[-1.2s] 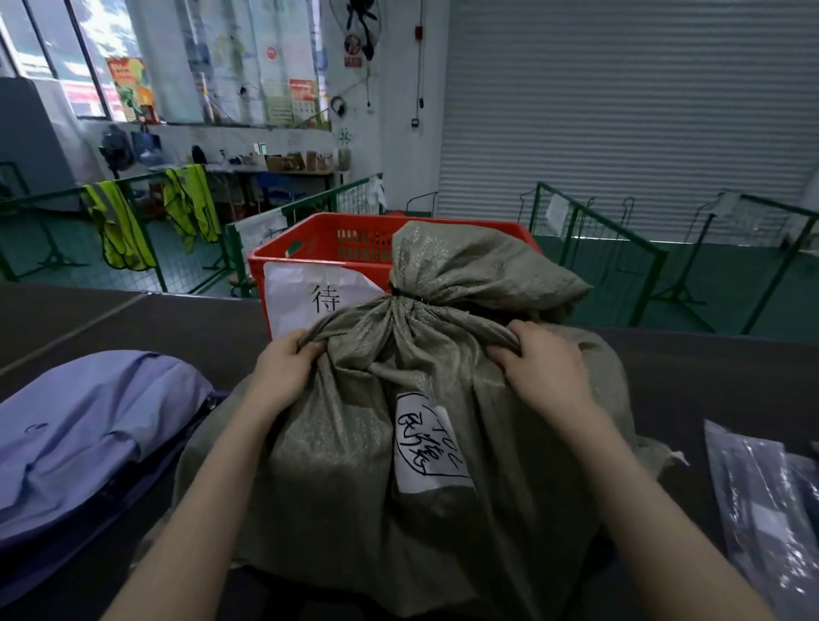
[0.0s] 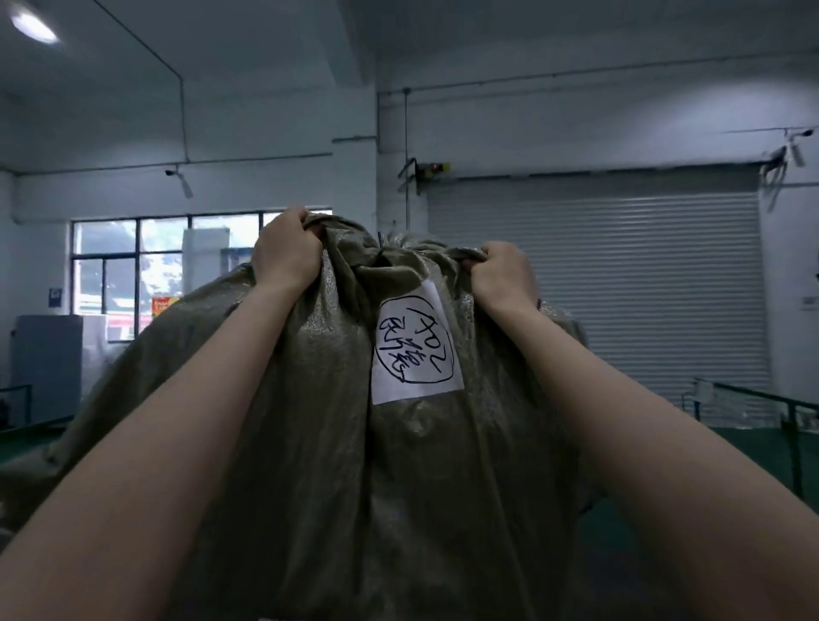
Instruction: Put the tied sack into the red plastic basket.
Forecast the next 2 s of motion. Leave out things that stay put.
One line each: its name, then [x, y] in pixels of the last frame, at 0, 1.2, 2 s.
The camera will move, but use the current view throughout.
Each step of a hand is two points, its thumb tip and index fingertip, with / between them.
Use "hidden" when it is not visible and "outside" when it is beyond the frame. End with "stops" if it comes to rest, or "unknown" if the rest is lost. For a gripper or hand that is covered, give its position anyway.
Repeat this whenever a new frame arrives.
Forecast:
tied gray-green woven sack: [365, 429] [403, 431] [424, 475]
left hand: [307, 229]/[312, 228] [355, 363]/[363, 360] [372, 455]/[373, 460]
right hand: [478, 261]/[470, 269] [463, 364]/[456, 352] [456, 460]/[462, 464]

